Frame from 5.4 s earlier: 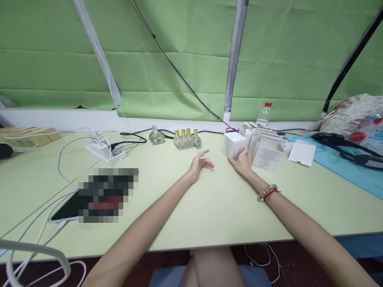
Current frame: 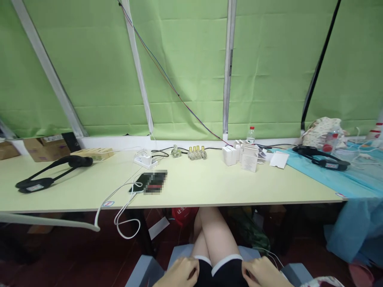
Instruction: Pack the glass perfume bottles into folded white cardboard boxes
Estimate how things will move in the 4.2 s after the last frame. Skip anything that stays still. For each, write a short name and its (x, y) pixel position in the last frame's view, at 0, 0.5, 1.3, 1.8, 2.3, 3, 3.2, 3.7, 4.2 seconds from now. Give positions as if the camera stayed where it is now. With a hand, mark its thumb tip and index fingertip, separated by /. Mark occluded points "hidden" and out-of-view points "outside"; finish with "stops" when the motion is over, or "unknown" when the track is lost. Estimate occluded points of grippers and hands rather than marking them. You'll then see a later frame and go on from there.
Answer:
left hand: (194, 271)/(197, 279) (186, 283)/(185, 284) (187, 286)/(186, 286) (187, 285)/(186, 286) (201, 242)/(210, 237) (199, 177)/(201, 180) (196, 174)/(197, 176) (199, 174)/(200, 177) (201, 176)/(202, 179)
right hand: (251, 274)/(248, 279) outside outside outside outside (253, 183)/(251, 181) (263, 177)/(265, 176) (269, 169)/(276, 169) unknown

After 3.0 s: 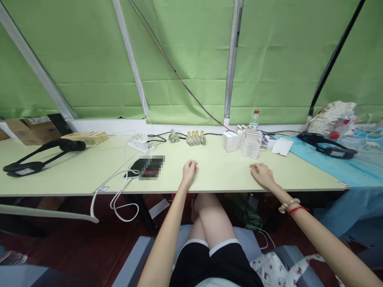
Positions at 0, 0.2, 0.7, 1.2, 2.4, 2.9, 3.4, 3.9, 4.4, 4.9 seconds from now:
flat white cardboard box blank: (282, 147) (282, 147) (282, 147) hidden (281, 147) (282, 147) (283, 152) (255, 160) (208, 161) (209, 161)
left hand: (196, 165)/(198, 167) (193, 161)/(194, 163) (196, 162)/(197, 164) (198, 163)/(199, 166) (200, 167)/(202, 169) (201, 168)/(203, 171) (201, 167)/(203, 170) (204, 167)/(204, 169) (205, 164)/(206, 166) (203, 165)/(201, 161)
right hand: (253, 171)/(251, 169) (263, 166)/(264, 165) (269, 158)/(276, 157) unknown

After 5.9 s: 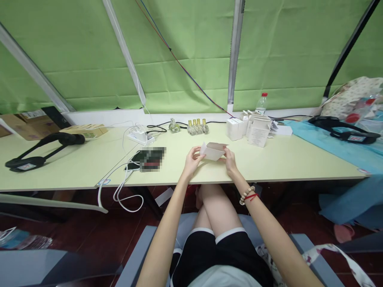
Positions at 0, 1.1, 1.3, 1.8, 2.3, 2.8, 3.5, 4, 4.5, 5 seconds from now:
right hand: (224, 147)/(219, 149) (225, 145)/(218, 150) (225, 145)/(219, 150) (226, 145)/(222, 148) (218, 148)/(219, 142) (216, 150)/(220, 148) (219, 146)/(223, 143) (220, 150)/(221, 146) (219, 150)/(217, 151) (217, 150)/(215, 152)

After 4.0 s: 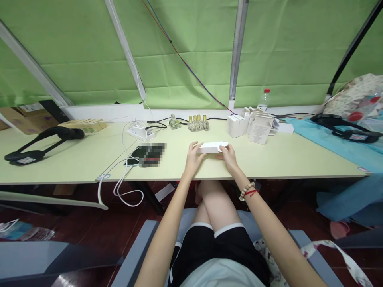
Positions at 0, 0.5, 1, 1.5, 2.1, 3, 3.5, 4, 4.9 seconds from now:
left hand: (205, 154)/(204, 144) (206, 152)/(204, 146) (206, 152)/(199, 141) (206, 152)/(200, 141) (204, 152)/(199, 140) (205, 151)/(199, 140) (199, 144)/(199, 144) (192, 143)/(199, 151) (196, 145)/(201, 149)
right hand: (220, 146)/(221, 143) (219, 147)/(217, 147) (217, 147)/(215, 148) (218, 146)/(215, 147) (217, 146)/(215, 147) (216, 147)/(215, 143) (213, 152)/(212, 148) (217, 147)/(213, 147) (218, 145)/(217, 146)

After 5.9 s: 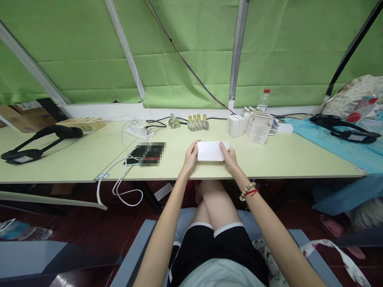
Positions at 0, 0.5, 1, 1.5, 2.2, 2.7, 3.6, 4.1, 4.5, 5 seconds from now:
flat white cardboard box blank: (211, 151) (212, 150) (210, 152) (206, 148) (207, 150) (209, 153) (210, 154) (208, 152) (204, 149) (203, 147)
left hand: (199, 145)/(201, 141) (200, 145)/(200, 139) (203, 148)/(201, 143) (195, 144)/(195, 144) (195, 143)/(196, 139) (198, 144)/(198, 138) (203, 146)/(200, 138) (203, 148)/(199, 144) (196, 145)/(193, 144) (193, 144)/(190, 140)
right hand: (220, 143)/(217, 148) (222, 142)/(218, 147) (216, 145)/(214, 150) (215, 146)/(214, 148) (217, 146)/(214, 154) (219, 144)/(218, 150) (220, 143)/(221, 152) (216, 146)/(216, 148) (211, 150)/(219, 140) (215, 147)/(219, 142)

